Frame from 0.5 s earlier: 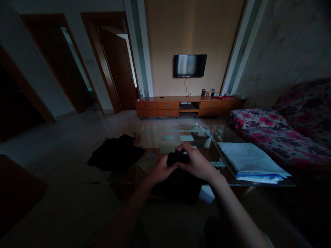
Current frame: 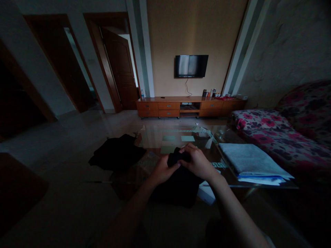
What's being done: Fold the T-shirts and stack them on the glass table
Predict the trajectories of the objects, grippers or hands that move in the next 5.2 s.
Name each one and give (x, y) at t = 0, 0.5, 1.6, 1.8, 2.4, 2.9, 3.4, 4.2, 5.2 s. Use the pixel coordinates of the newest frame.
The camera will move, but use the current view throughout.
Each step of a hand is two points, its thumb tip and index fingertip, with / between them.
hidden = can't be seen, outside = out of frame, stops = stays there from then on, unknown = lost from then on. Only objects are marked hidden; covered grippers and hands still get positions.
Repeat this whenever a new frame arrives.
plain black T-shirt: (178, 180) (179, 179) (189, 166) (190, 169) (183, 164) (180, 165) (180, 168) (179, 168) (178, 164)
left hand: (180, 164)/(178, 158) (179, 163)/(179, 158) (164, 165)/(162, 165) (160, 162)/(157, 159) unknown
right hand: (182, 161)/(179, 154) (179, 160)/(177, 156) (205, 150)/(208, 152) (205, 150)/(204, 151) (202, 141)/(197, 147) (197, 158)/(193, 148) (196, 159)/(197, 153) (175, 164)/(177, 156) (175, 168)/(177, 158)

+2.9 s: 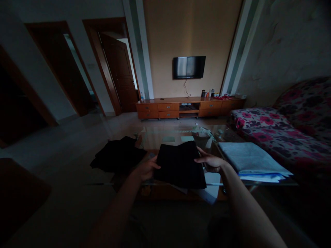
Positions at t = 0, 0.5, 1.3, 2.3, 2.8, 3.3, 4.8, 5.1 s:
left hand: (160, 170)/(167, 155) (156, 163)/(155, 159) (175, 167)/(174, 158) (172, 166)/(173, 158) (167, 161)/(164, 157) (167, 162)/(167, 155) (163, 168)/(167, 158) (163, 168)/(165, 155)
right hand: (196, 158)/(192, 148) (196, 158)/(197, 153) (176, 164)/(177, 156) (175, 168)/(177, 158) (184, 163)/(190, 159) (189, 160)/(188, 159) unknown

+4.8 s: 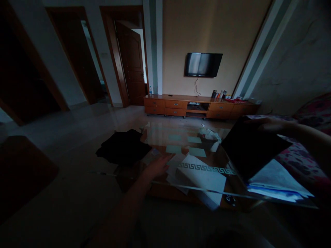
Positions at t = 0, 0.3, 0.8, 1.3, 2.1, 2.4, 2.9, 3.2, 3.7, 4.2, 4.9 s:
black T-shirt with red logo and white trim: (125, 146) (125, 146) (125, 146) (125, 146) (127, 143) (126, 143) (175, 136) (187, 145) (183, 168) (183, 165) (175, 165)
left hand: (168, 166)/(172, 157) (168, 166)/(170, 153) (169, 168)/(171, 156) (166, 165)/(169, 156) (131, 149)/(127, 144) (128, 146)/(128, 146) (144, 111)/(145, 111) (157, 126)/(159, 123) (178, 174)/(175, 163) unknown

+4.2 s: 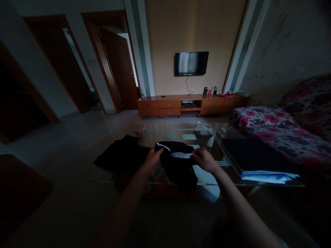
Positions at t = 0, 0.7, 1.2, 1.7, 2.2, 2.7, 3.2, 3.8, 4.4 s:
black T-shirt with red logo and white trim: (178, 163) (170, 164) (171, 164) (181, 160) (195, 155) (176, 161) (178, 162) stops
right hand: (192, 155)/(191, 155) (211, 141)/(210, 144) (204, 147)/(205, 143) unknown

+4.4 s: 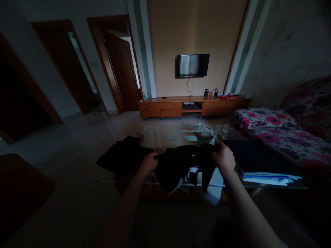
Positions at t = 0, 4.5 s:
black T-shirt with red logo and white trim: (181, 163) (176, 157)
left hand: (155, 162)/(160, 157) (149, 129)/(144, 124)
right hand: (214, 152)/(216, 144) (194, 120)/(201, 117)

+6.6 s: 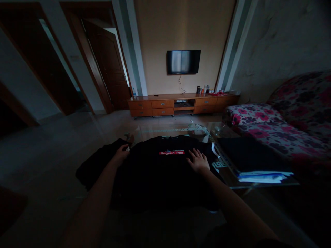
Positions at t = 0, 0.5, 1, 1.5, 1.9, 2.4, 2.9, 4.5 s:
black T-shirt with red logo and white trim: (168, 172) (169, 172) (176, 174) (178, 174) (178, 174) (180, 174) (181, 174) hidden
left hand: (129, 153)/(129, 146) (131, 154)/(132, 147) (158, 168)/(165, 156) (153, 164)/(149, 155) (157, 162)/(154, 155) unknown

